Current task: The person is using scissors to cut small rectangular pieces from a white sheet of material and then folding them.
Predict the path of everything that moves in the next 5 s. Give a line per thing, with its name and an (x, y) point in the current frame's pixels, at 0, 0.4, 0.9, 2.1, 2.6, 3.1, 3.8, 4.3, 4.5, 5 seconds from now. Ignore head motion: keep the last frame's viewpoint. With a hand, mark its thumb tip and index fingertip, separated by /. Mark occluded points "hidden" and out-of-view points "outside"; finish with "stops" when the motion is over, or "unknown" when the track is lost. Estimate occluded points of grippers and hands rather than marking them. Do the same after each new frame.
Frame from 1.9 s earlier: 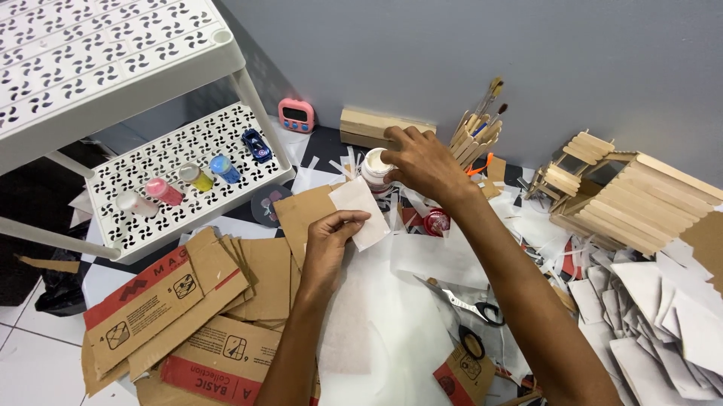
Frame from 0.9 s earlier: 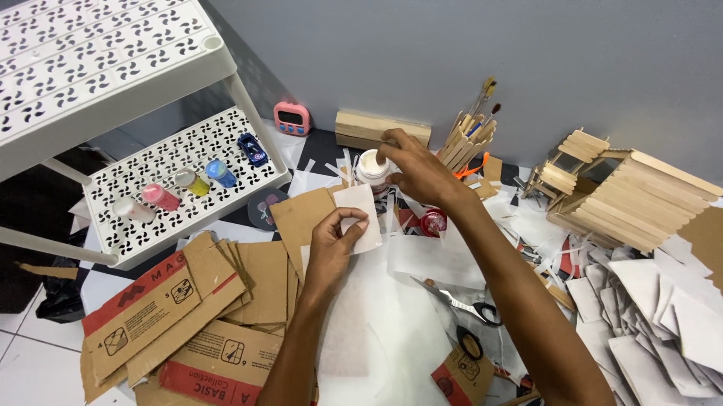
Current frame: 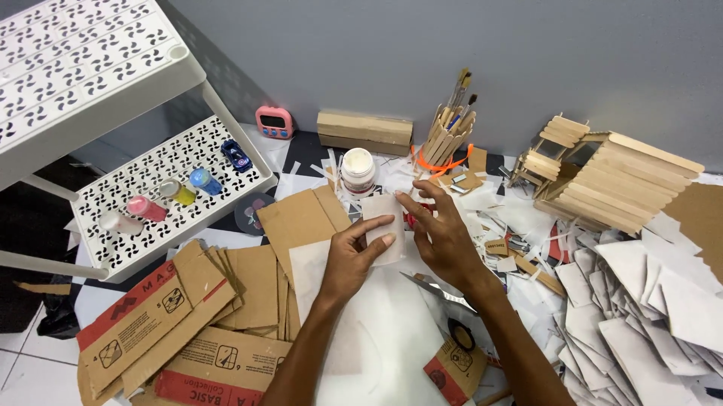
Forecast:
small white rectangular card: (383, 226) (381, 226) (384, 227) (391, 234) (394, 235) (350, 201) (350, 200) (348, 198) stops
left hand: (394, 238)/(393, 213) (388, 241)/(386, 217) (389, 242)/(389, 220) (396, 244)/(404, 225) (402, 245)/(408, 222) (364, 229)/(339, 193) (357, 218)/(338, 185) (350, 213)/(335, 181) (350, 212)/(330, 179) (344, 219)/(325, 191)
right hand: (417, 223)/(395, 193) (424, 218)/(401, 198) (423, 221)/(398, 198) (422, 223)/(384, 209) (425, 220)/(386, 208) (414, 225)/(383, 219) (421, 221)/(392, 214) (395, 250)/(382, 221) (397, 241)/(369, 220) (410, 231)/(365, 229)

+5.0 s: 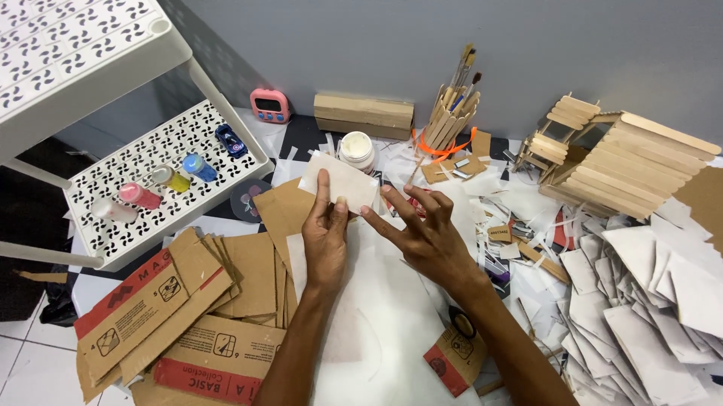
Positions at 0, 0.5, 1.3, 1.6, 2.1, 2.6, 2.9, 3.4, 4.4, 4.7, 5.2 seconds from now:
small white rectangular card: (340, 184) (338, 185) (339, 185) (339, 190) (348, 194) (387, 209) (393, 214) (401, 224) (405, 239) stops
translucent white paper piece: (390, 246) (390, 246) (390, 246) (390, 246) (443, 238) (420, 266) (417, 266) (412, 245) (409, 265) stops
left hand: (341, 206)/(321, 177) (342, 202)/(322, 174) (342, 202)/(323, 175) (341, 202)/(328, 176) (349, 203)/(348, 186) (389, 222)/(381, 215) (393, 222)/(377, 216) (388, 226)/(378, 224) (392, 219)/(395, 215) (388, 219)/(392, 222) (390, 219)/(394, 221)
right hand: (410, 218)/(363, 216) (427, 208)/(381, 209) (431, 199)/(410, 192) (458, 198)/(449, 166) (457, 211)/(483, 156) (423, 218)/(455, 155) (426, 206)/(461, 156) (427, 202)/(460, 165) (416, 211)/(451, 162) stops

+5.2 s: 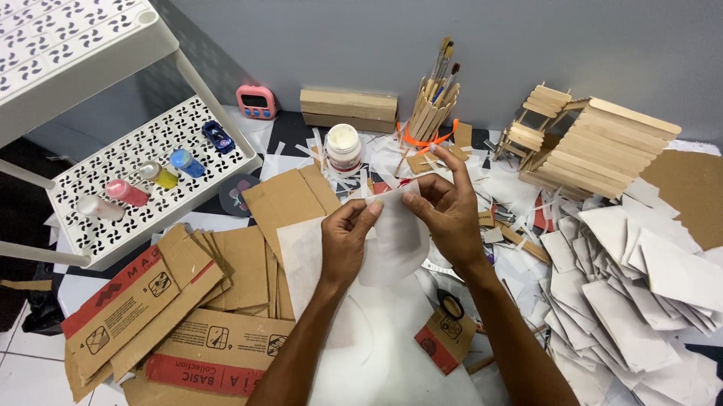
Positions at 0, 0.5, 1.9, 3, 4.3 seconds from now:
small white rectangular card: (393, 226) (391, 229) (381, 202) (384, 204) (390, 200)
translucent white paper piece: (394, 235) (393, 237) (382, 212) (384, 212) (396, 208)
left hand: (378, 205)/(382, 207) (372, 204)/(378, 206) (366, 214)/(363, 217) (401, 224)/(383, 212) (397, 225)/(389, 202)
right hand: (404, 199)/(436, 145) (405, 203)/(432, 146) (409, 222)/(422, 151) (413, 219)/(429, 151) (410, 224)/(427, 147)

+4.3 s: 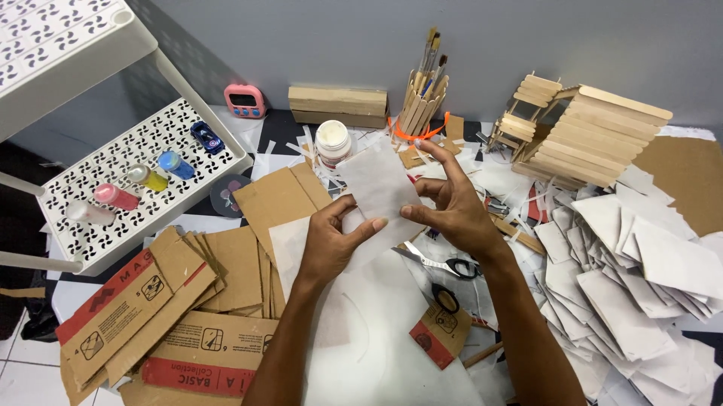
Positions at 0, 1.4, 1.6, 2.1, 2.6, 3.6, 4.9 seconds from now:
small white rectangular card: (380, 195) (384, 210) (384, 211) (385, 207) (385, 213) (378, 208) (387, 195)
translucent white paper piece: (378, 203) (392, 221) (392, 222) (392, 217) (394, 226) (385, 221) (402, 186)
left hand: (388, 220)/(379, 198) (358, 206)/(355, 203) (357, 206)/(355, 203) (360, 206)/(356, 201) (361, 212)/(357, 209) (352, 202)/(347, 201) (382, 218)/(374, 195)
right hand: (400, 219)/(415, 141) (416, 230)/(411, 150) (416, 231)/(411, 151) (414, 227)/(412, 153) (414, 226)/(418, 150) (416, 224)/(414, 155) (431, 205)/(465, 129)

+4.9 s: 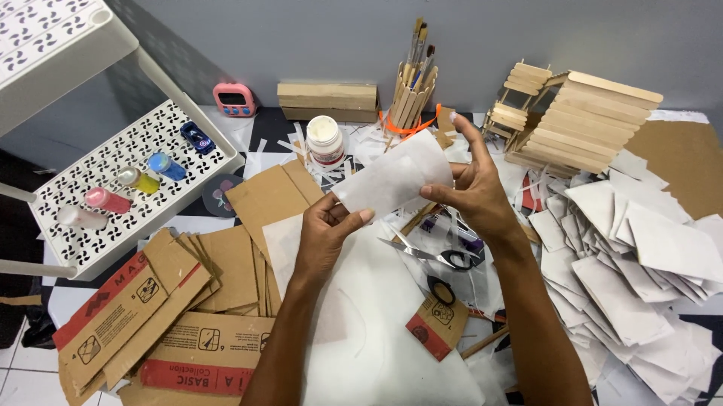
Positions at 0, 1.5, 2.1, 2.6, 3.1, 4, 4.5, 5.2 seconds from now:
small white rectangular card: (378, 188) (354, 203) (347, 205) (359, 207) (362, 210) (381, 210) (387, 210) (400, 220)
translucent white paper piece: (393, 179) (361, 189) (352, 190) (365, 192) (368, 190) (383, 199) (390, 203) (405, 216)
black-handled scissors: (430, 259) (425, 254) (427, 279) (397, 242) (402, 238) (414, 234) (422, 227) (435, 206)
left hand: (374, 212)/(365, 189) (363, 205)/(363, 188) (362, 204)/(355, 193) (377, 207)/(366, 197) (383, 211)/(373, 201) (401, 223)/(396, 214) (409, 230)/(405, 219) (393, 254)/(395, 251)
right hand: (422, 197)/(455, 120) (444, 289)/(433, 236) (418, 300)/(432, 247) (389, 278)/(414, 234) (398, 271)/(422, 233) (408, 263)/(438, 231) (414, 255)/(446, 225) (421, 240)/(454, 182)

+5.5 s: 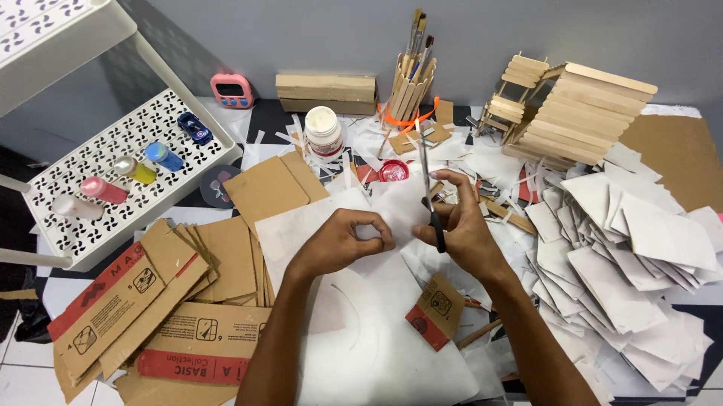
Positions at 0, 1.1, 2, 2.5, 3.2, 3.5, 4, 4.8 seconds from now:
small white rectangular card: (400, 212) (366, 178) (342, 185) (344, 187) (367, 195) (391, 193) (401, 183) (362, 172)
translucent white paper piece: (403, 208) (381, 173) (356, 182) (357, 182) (370, 193) (391, 193) (401, 183) (362, 172)
black-handled scissors: (429, 197) (446, 156) (398, 234) (400, 230) (415, 218) (460, 184) (462, 180) (406, 235)
left hand: (391, 247)/(391, 245) (410, 216)/(383, 163) (375, 208)/(350, 176) (380, 209)/(355, 177) (402, 213)/(384, 176) (411, 230)/(409, 195) (397, 223)/(402, 196) (383, 198)/(373, 181)
right hand: (413, 237)/(433, 180) (399, 191)/(443, 148) (386, 266)/(410, 209) (387, 266)/(407, 215) (403, 248)/(425, 204) (432, 214)/(467, 170) (428, 211)/(464, 171) (399, 267)/(409, 208)

